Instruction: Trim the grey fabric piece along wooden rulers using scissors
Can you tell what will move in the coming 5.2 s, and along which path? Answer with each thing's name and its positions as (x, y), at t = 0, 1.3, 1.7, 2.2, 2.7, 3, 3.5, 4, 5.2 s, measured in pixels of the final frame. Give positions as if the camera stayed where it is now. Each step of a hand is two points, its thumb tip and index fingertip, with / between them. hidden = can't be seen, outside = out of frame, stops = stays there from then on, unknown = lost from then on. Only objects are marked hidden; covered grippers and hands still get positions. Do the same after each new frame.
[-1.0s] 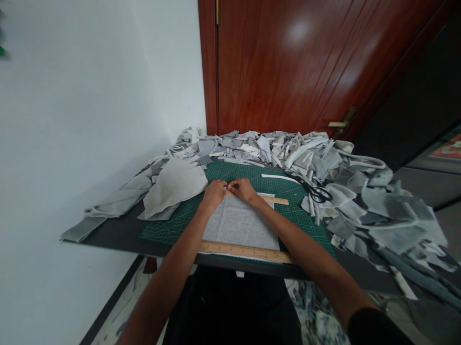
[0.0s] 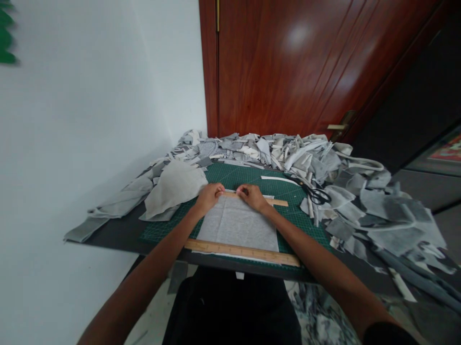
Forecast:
pink tailor's chalk: (239, 192) (242, 192) (246, 193) (226, 189) (220, 188) (215, 188) (215, 188) (269, 191) (286, 184)
left hand: (222, 192)/(225, 192) (220, 193)/(221, 195) (220, 193)/(220, 195) (219, 194)/(223, 197) (229, 205)/(225, 197) (229, 204)/(227, 197) (230, 203)/(226, 197) (229, 203)/(225, 198) (229, 200)/(229, 189)
right hand: (239, 192)/(236, 194) (242, 192)/(240, 196) (247, 192)/(244, 195) (226, 190)/(223, 191) (220, 190)/(218, 192) (215, 189)/(213, 191) (215, 189)/(213, 190) (263, 194)/(261, 195) (260, 193)/(258, 192)

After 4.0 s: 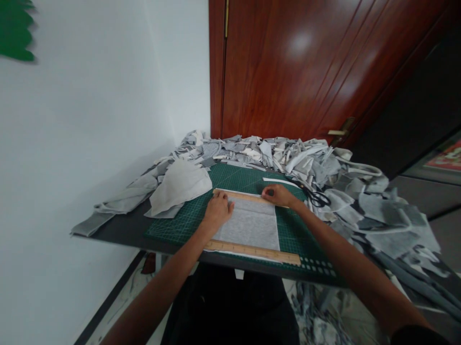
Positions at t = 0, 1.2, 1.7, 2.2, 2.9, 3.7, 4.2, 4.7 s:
black scissors: (311, 193) (311, 193) (311, 193) (311, 193) (310, 193) (337, 187) (319, 203) (309, 200)
pink tailor's chalk: (270, 193) (287, 186) stops
left hand: (232, 203)/(227, 198) (231, 200)/(232, 189) (231, 203)/(238, 198) (247, 188)/(250, 189) stops
right hand: (264, 195)/(262, 197) (261, 194)/(259, 193) (263, 193)/(258, 193) (263, 193)/(258, 192) (317, 198)/(316, 198) (338, 196)/(343, 197) (325, 205)/(327, 213) (315, 200)/(314, 209)

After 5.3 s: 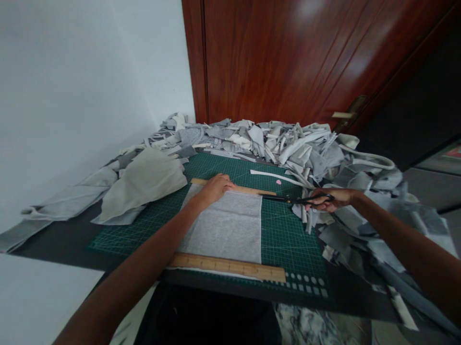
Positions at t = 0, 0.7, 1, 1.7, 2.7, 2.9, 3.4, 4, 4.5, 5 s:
black scissors: (301, 201) (300, 201) (300, 201) (300, 201) (298, 202) (296, 202) (294, 197) (290, 197) stops

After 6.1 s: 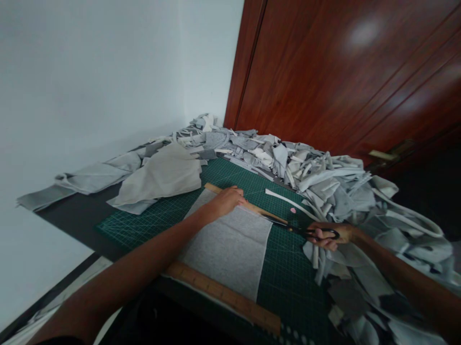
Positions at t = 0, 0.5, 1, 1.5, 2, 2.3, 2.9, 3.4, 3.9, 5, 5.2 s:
black scissors: (299, 230) (292, 228) (291, 228) (290, 229) (287, 227) (283, 225) (282, 227) (280, 225) (274, 222) stops
left hand: (243, 205)/(241, 210) (244, 203)/(243, 210) (242, 202)/(245, 206) (235, 199)/(244, 203) (233, 199)/(242, 201) (234, 199)/(242, 201) (234, 199)/(242, 202) (234, 199)/(239, 201) (229, 197)/(235, 199) (225, 197)/(233, 199) (225, 196)/(231, 197)
right hand: (318, 234)/(315, 242) (309, 228)/(306, 239) (304, 235)/(304, 239) (300, 236)/(307, 236) (299, 230)/(300, 237) (294, 228)/(294, 236) (290, 230)/(293, 236) (291, 230)/(293, 235) (281, 225)/(284, 233) unknown

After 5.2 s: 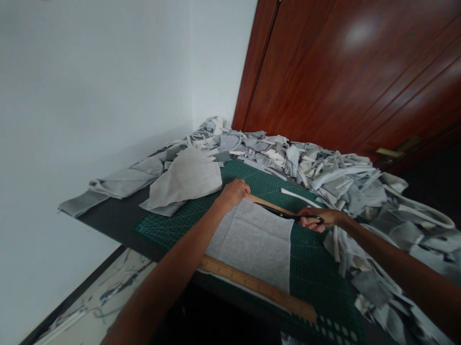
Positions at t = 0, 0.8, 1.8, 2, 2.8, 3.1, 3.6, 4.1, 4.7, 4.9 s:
black scissors: (292, 217) (288, 215) (283, 213) (283, 214) (281, 211) (276, 208) (274, 208) (273, 209) (270, 208) (268, 206)
left hand: (245, 195)/(250, 196) (243, 195)/(248, 196) (238, 193)/(247, 195) (238, 193)/(247, 194) (239, 192)/(244, 194) (238, 190)/(242, 193) (237, 190)/(242, 192) (235, 189)/(241, 191) (232, 187)/(235, 187) (232, 188)/(234, 188)
right hand: (299, 221)/(303, 225) (297, 217)/(298, 225) (291, 214)/(293, 221) (290, 217)/(294, 220) (289, 211)/(289, 221) (282, 209)/(284, 219) (280, 210)/(282, 218) (278, 211)/(282, 219) (275, 205)/(278, 217) (274, 205)/(276, 216)

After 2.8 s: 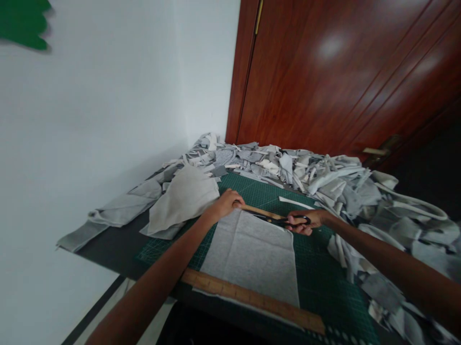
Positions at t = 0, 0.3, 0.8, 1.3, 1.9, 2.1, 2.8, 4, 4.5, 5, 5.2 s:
black scissors: (281, 220) (276, 218) (274, 219) (274, 220) (271, 219) (268, 217) (264, 217) (256, 215) (311, 208) (335, 217) (335, 217)
left hand: (238, 205)/(244, 207) (237, 203)/(242, 205) (236, 203)/(241, 205) (235, 202)/(240, 204) (231, 201)/(234, 201) (232, 201)/(233, 202) (231, 201)/(233, 202) (227, 199)/(233, 201) (232, 198)/(237, 201) (239, 209)/(242, 210) (239, 207)/(239, 211)
right hand: (289, 220)/(291, 229) (282, 218)/(286, 228) (280, 219)/(284, 228) (279, 221)/(284, 228) (275, 215)/(280, 226) (274, 215)/(278, 226) (269, 220)/(276, 224) (262, 223)/(271, 223) (317, 223)/(320, 221) (298, 218)/(294, 215) (288, 221)/(284, 220)

